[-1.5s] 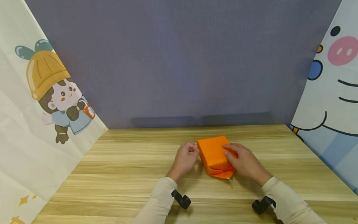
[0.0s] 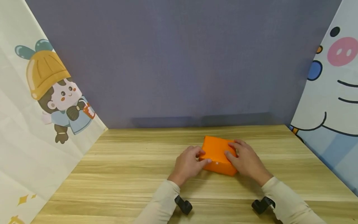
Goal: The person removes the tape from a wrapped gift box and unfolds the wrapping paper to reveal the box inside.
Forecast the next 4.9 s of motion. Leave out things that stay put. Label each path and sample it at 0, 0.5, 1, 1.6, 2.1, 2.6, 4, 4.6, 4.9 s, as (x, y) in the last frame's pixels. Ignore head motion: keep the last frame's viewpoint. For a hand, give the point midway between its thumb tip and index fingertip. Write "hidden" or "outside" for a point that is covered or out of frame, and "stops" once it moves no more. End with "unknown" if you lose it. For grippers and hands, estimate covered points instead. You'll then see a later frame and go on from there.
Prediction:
left hand: (210, 160) (206, 153) (204, 152) (201, 152) (202, 152) (201, 152) (198, 154) (195, 155) (190, 154)

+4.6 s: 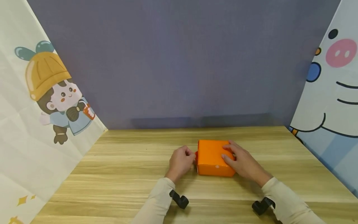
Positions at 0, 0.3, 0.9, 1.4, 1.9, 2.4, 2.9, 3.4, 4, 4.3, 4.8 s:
left hand: (195, 156) (190, 155) (183, 160) (186, 154) (201, 155) (200, 156) (201, 158) (200, 155) (199, 163) (197, 161) (195, 156)

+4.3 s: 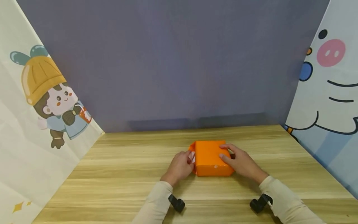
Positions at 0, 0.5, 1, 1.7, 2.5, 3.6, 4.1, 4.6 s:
left hand: (194, 162) (193, 156) (193, 154) (195, 158) (195, 161) (198, 168) (198, 159) (202, 161)

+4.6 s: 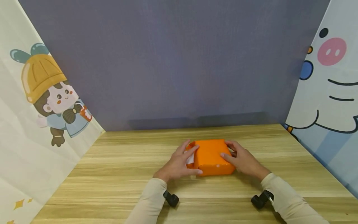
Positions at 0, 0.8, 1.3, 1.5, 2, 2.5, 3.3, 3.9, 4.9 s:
orange wrapping paper with white back: (213, 157) (216, 158) (215, 158) (215, 158) (213, 157) (212, 157) (211, 157) (210, 159) (203, 156)
left hand: (202, 159) (208, 164) (211, 165) (212, 165) (210, 167) (210, 169) (212, 169) (204, 159) (183, 143)
right hand: (225, 149) (230, 147) (233, 145) (235, 144) (230, 149) (228, 149) (228, 150) (226, 151) (226, 153)

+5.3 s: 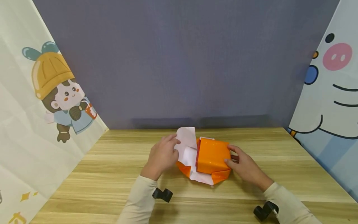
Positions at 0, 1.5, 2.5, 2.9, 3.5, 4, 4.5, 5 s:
orange wrapping paper with white back: (204, 157) (195, 164) (194, 164) (194, 164) (193, 164) (194, 164) (195, 164) (203, 174)
left hand: (178, 147) (192, 168) (194, 174) stops
right hand: (228, 154) (228, 154) (211, 165) (216, 161) (226, 151) (234, 148) (245, 146) (246, 156)

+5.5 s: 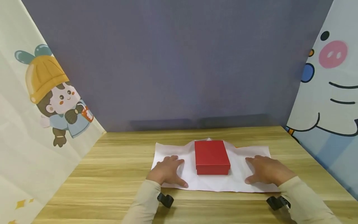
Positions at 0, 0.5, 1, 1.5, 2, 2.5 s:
left hand: (187, 175) (177, 171) (171, 169) (173, 167) (172, 169) (170, 169)
right hand: (249, 173) (251, 171) (252, 172) (252, 171) (256, 172) (257, 172)

